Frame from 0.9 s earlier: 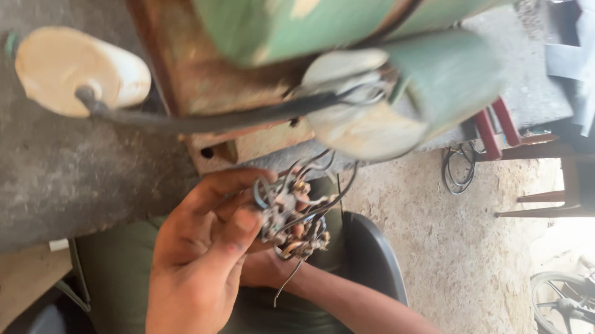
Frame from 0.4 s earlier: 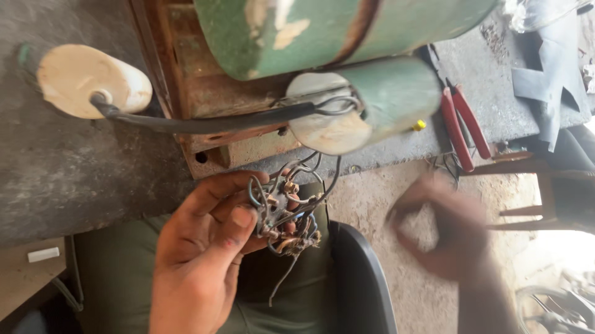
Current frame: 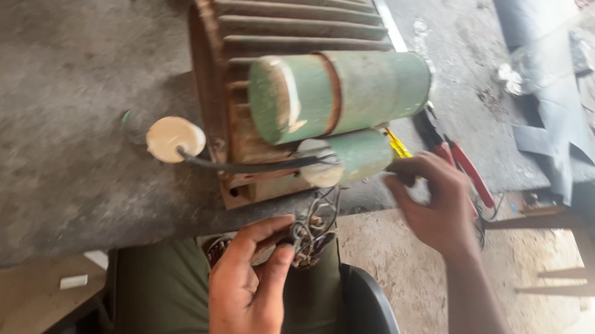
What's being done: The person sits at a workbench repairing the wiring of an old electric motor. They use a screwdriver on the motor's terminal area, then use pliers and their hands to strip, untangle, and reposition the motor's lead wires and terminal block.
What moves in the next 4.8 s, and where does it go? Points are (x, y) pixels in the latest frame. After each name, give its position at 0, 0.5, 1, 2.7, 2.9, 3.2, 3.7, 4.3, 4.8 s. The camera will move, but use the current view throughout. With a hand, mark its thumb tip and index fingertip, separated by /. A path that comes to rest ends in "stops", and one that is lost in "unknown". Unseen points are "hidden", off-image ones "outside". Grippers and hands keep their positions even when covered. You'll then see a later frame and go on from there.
terminal block with tangled wires: (309, 241) hidden hidden (326, 240) (329, 239) (319, 260) (349, 291) (354, 277) (330, 273)
left hand: (285, 249)/(281, 223) outside/(298, 200) (372, 312)/(364, 218) (319, 263)/(296, 212) (302, 260)/(298, 214) (280, 283)/(288, 238) outside/(316, 272) (323, 274)/(337, 240) (294, 266)/(315, 238)
right hand: (389, 177)/(396, 168) (279, 288)/(268, 265) (99, 319)/(91, 304) unknown

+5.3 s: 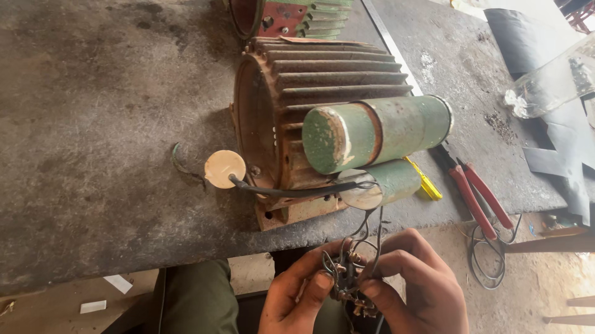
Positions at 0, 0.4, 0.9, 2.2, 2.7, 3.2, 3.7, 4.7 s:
left hand: (322, 270)/(338, 248) (329, 270)/(344, 246) (334, 270)/(349, 248) (345, 283)/(341, 244) (335, 273)/(342, 246) (333, 271)/(343, 248) (339, 271)/(343, 245) (335, 272)/(351, 250)
right hand: (363, 285)/(373, 276) (367, 277)/(368, 269) (373, 272)/(376, 263) (373, 260)/(389, 253) (366, 289)/(352, 270) (362, 295)/(348, 273) (366, 304)/(356, 274) (376, 314)/(357, 283)

